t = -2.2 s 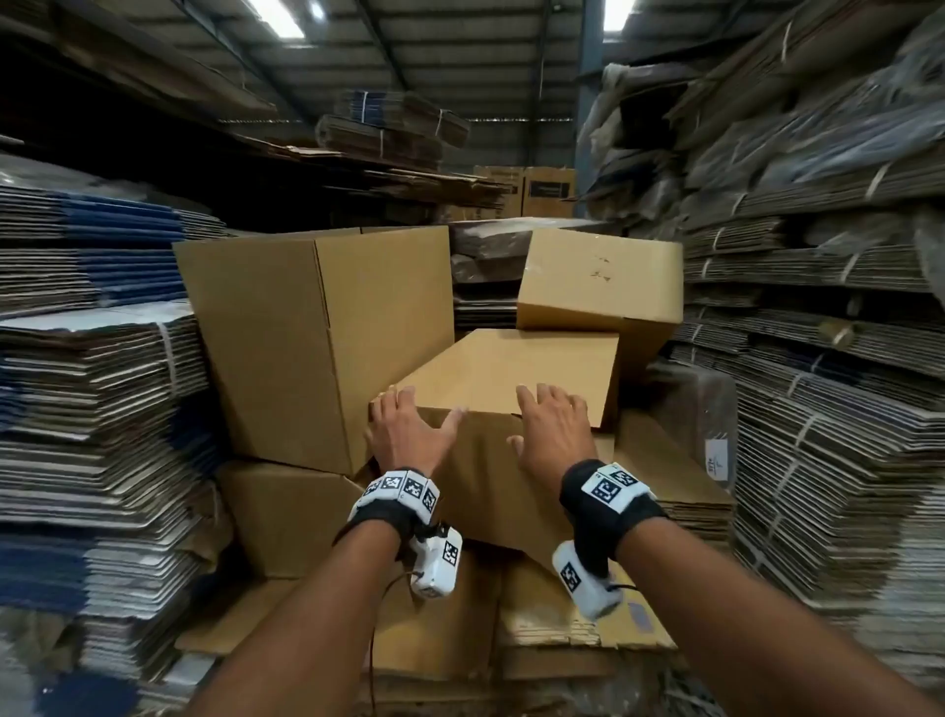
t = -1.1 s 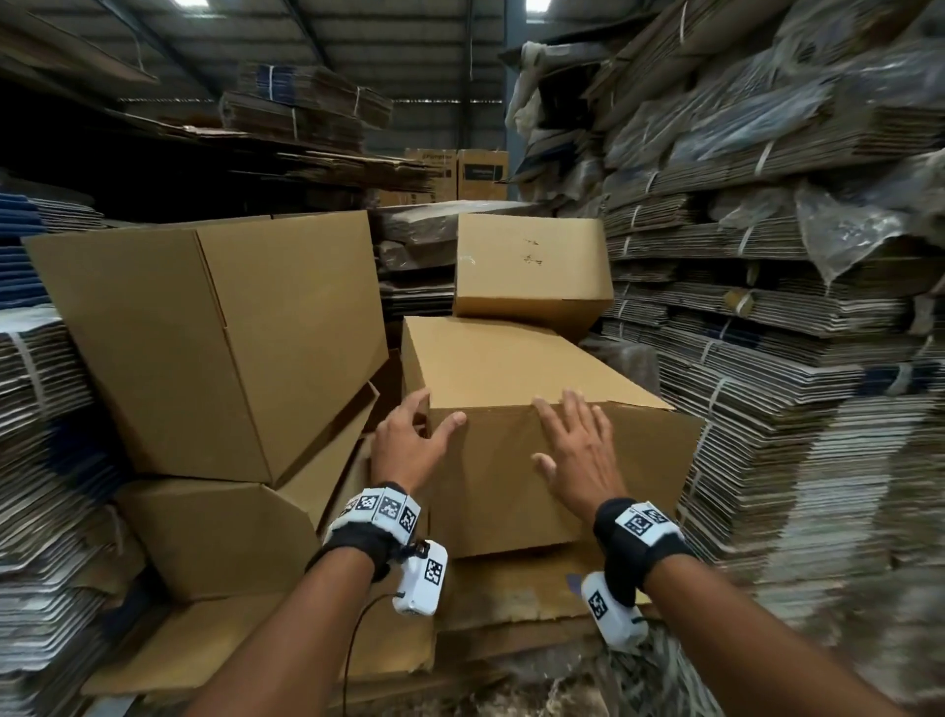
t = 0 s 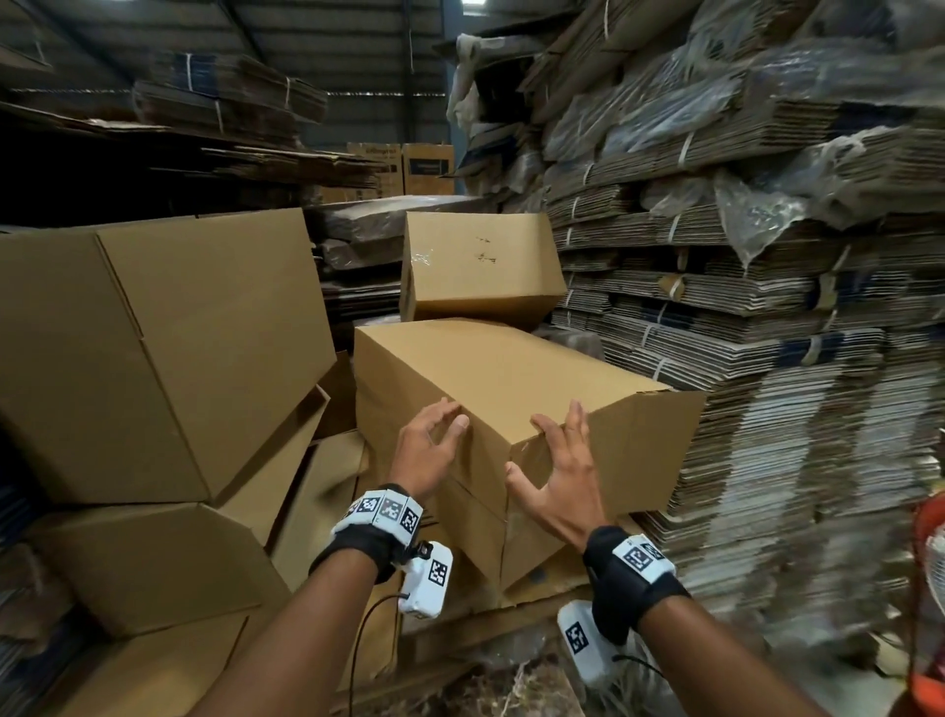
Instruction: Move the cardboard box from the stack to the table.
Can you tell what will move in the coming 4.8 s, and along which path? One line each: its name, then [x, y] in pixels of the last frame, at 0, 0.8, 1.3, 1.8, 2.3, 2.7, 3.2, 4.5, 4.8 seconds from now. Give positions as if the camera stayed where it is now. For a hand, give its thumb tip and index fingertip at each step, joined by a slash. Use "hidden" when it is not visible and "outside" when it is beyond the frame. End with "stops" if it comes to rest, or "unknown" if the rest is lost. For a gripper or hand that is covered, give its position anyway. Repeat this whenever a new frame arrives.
long brown cardboard box: [509, 429] [525, 436] [508, 429] [518, 434] [609, 480] [826, 644] outside outside outside
left hand: [461, 419]/[458, 400] [430, 436]/[395, 401] [399, 417]/[368, 451] [440, 412]/[379, 426] [521, 446]/[371, 436] [776, 661]/[390, 601] unknown
right hand: [511, 465]/[529, 421] [562, 446]/[634, 404] [547, 441]/[640, 419] [577, 430]/[652, 414] [701, 437]/[759, 397] outside outside outside outside

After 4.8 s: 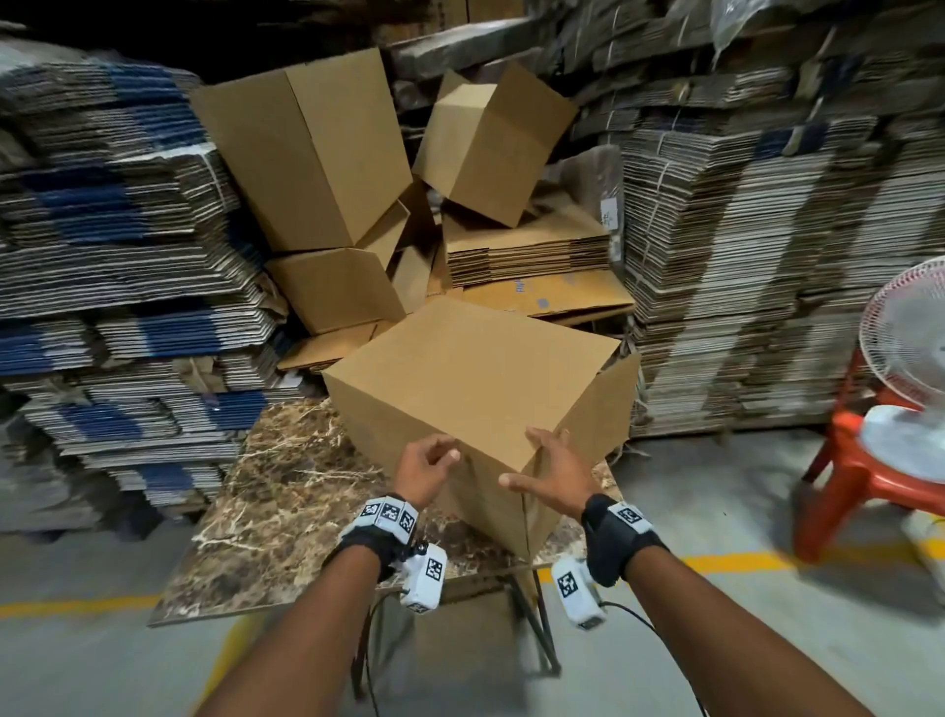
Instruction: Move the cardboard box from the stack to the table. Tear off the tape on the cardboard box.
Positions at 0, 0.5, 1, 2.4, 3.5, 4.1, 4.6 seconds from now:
long brown cardboard box: [480, 411] [450, 434] [449, 433] [394, 413] [419, 389] [446, 403] [431, 403]
left hand: [453, 456]/[457, 443] [435, 448]/[410, 425] [354, 455]/[275, 463] [374, 399]/[338, 367] [506, 395]/[465, 351] [519, 420]/[486, 382] [493, 426]/[461, 389]
right hand: [500, 475]/[527, 434] [590, 451]/[578, 425] [577, 431]/[594, 428] [524, 382]/[526, 371] [522, 389]/[514, 382] [532, 394]/[525, 391] [516, 423]/[509, 417]

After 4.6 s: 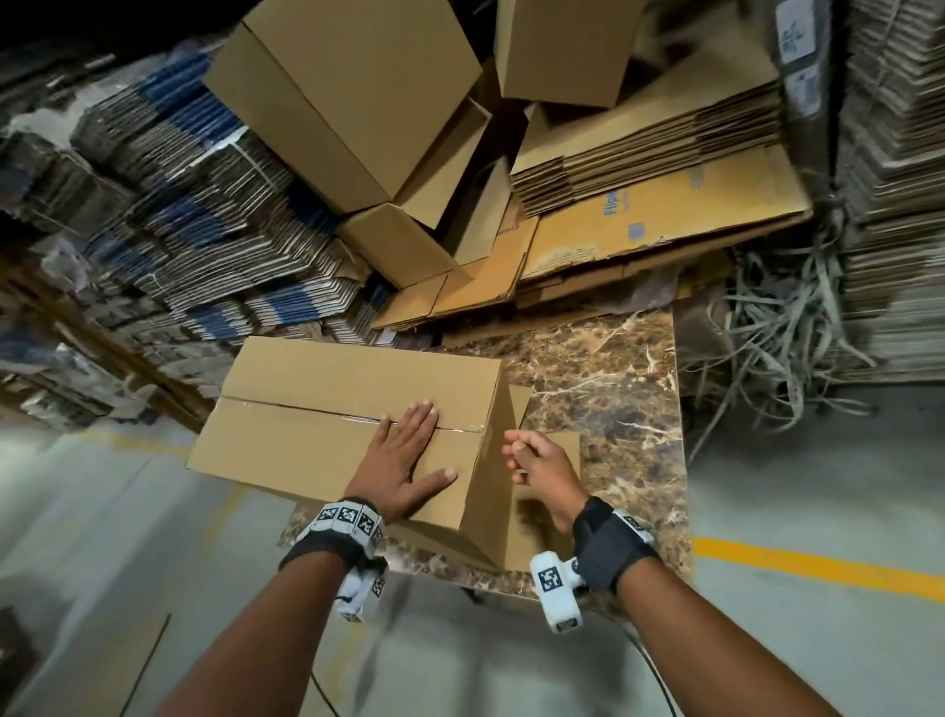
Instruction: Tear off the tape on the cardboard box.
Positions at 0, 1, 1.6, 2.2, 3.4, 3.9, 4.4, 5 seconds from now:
long brown cardboard box: [376, 441] [379, 435] [372, 435] [387, 460] [377, 455] stops
left hand: [452, 468]/[437, 408] [455, 464]/[442, 406] [454, 466]/[440, 409] [441, 464]/[429, 417] [416, 470]/[408, 419] stops
right hand: [516, 445]/[504, 438] [508, 431]/[495, 436] [502, 431]/[489, 436] [506, 409]/[508, 400] [464, 439]/[451, 437] [464, 437]/[452, 438] [447, 461]/[450, 453] [454, 459]/[454, 459]

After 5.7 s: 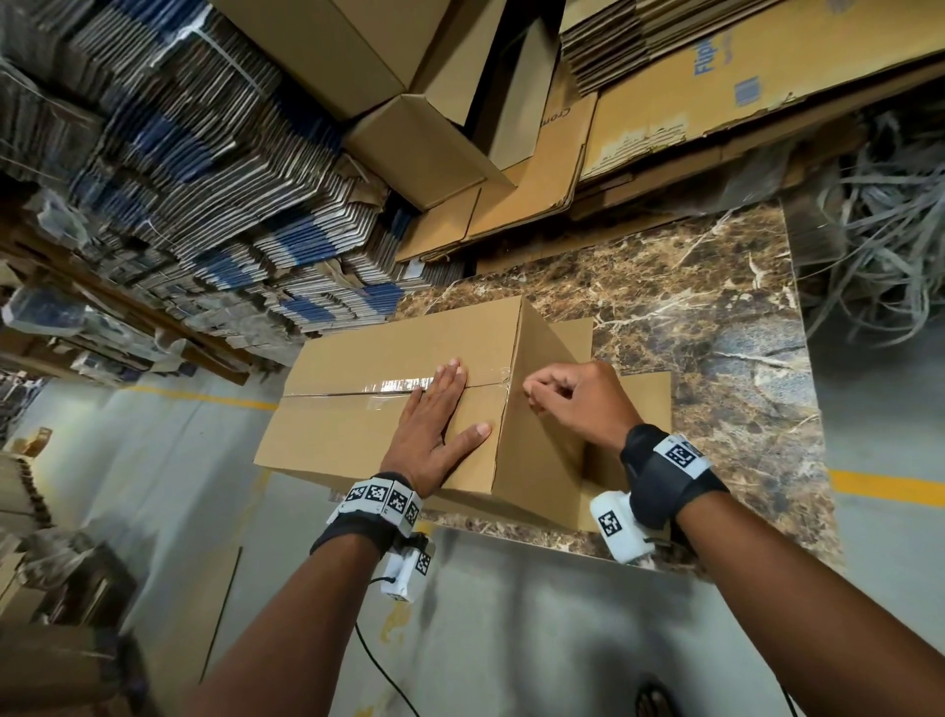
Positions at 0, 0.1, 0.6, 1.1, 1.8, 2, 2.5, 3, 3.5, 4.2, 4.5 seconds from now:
long brown cardboard box: [431, 409] [432, 410] [425, 411] [423, 414] [421, 414] [422, 414] [423, 414] [420, 415] [416, 419] [401, 424] [415, 428]
strip of clear packing tape: [402, 387] [402, 387] [402, 387] [402, 387] [402, 387] [402, 387] [402, 387] [398, 387] [401, 387] [405, 387] [432, 379]
left hand: [482, 422]/[463, 366] [482, 421]/[463, 366] [481, 422]/[463, 365] [482, 422]/[463, 366] [482, 421]/[464, 367] [481, 422]/[463, 366] [481, 422]/[463, 366] [482, 422]/[463, 366] [483, 423]/[463, 366] [502, 411]/[473, 356] [514, 375]/[495, 337]
right hand: [530, 387]/[525, 388] [537, 393]/[530, 390] [526, 416]/[524, 394] [528, 415]/[524, 412] [533, 407]/[530, 407] [544, 394]/[543, 395] [529, 414]/[524, 409] [541, 393]/[539, 392] [547, 376]/[540, 408] [539, 366]/[538, 377] [585, 338]/[586, 353]

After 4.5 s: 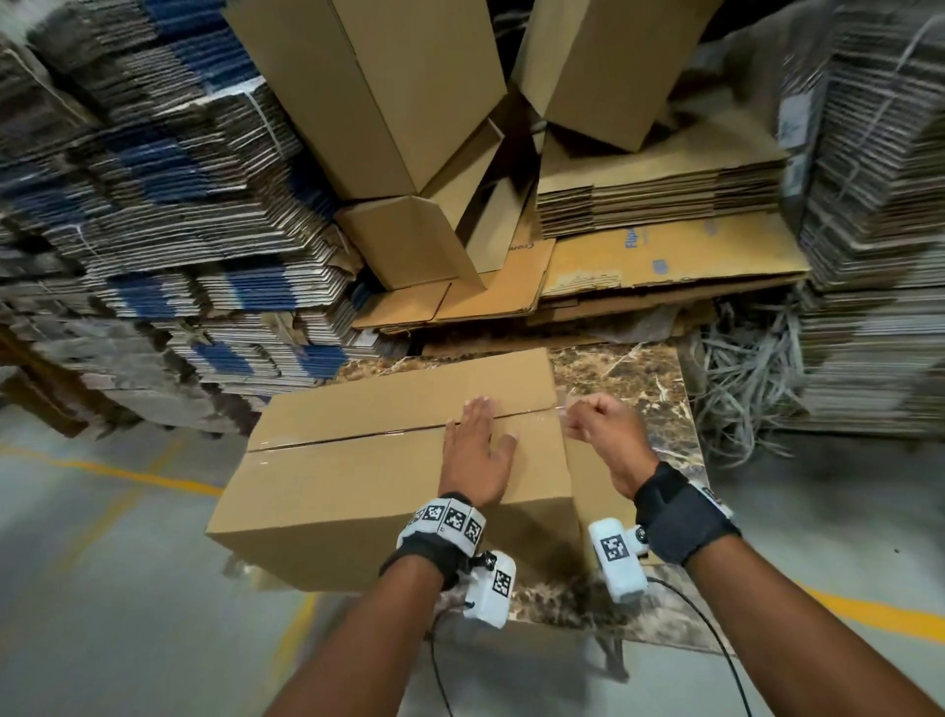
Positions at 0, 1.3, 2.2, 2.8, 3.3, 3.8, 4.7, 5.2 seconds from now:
long brown cardboard box: [406, 470] [475, 467] [500, 456] [463, 469] [447, 469] [461, 459] [499, 462] [516, 469]
strip of clear packing tape: [413, 430] [497, 414] [490, 407] [438, 426] [407, 436] [416, 439] [475, 449] [499, 436]
left hand: [510, 429]/[491, 396] [524, 493]/[467, 409] [519, 485]/[488, 411] [338, 504]/[374, 421] [344, 514]/[379, 423] [445, 520]/[439, 445] [451, 481]/[438, 417] [481, 499]/[460, 444]
right hand: [571, 405]/[569, 418] [588, 395]/[585, 405] [596, 360]/[594, 367] [570, 390]/[577, 367] [530, 399]/[532, 414] [507, 417]/[501, 436] [517, 434]/[536, 432] [530, 426]/[542, 415]

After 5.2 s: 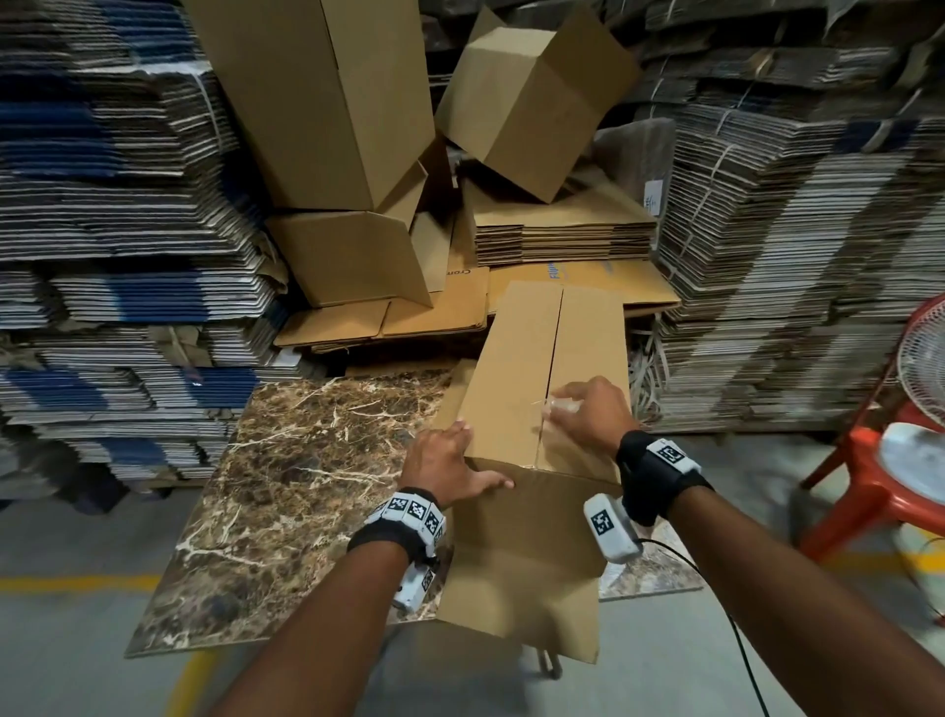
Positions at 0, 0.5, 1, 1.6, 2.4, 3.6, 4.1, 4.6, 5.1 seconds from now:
long brown cardboard box: [537, 451] [547, 448] [546, 446] [549, 449] [544, 447] [572, 449] [588, 443] stops
strip of clear packing tape: [551, 411] [557, 417] [551, 407] [551, 418] [550, 411] [623, 461] [630, 496] [598, 504] [598, 502]
left hand: [514, 480]/[471, 438] [523, 480]/[472, 458] [518, 480]/[470, 449] [522, 477]/[472, 451] [526, 478]/[472, 450] [545, 476]/[504, 466] [556, 473]/[515, 458] [558, 474]/[513, 466] [548, 472]/[510, 476]
right hand: [549, 410]/[554, 401] [569, 427]/[584, 405] [567, 395]/[557, 389] [565, 415]/[588, 383] [565, 401]/[575, 392] [629, 452]/[631, 456] [631, 489]/[660, 501] [599, 516]/[606, 509] [586, 482]/[593, 500]

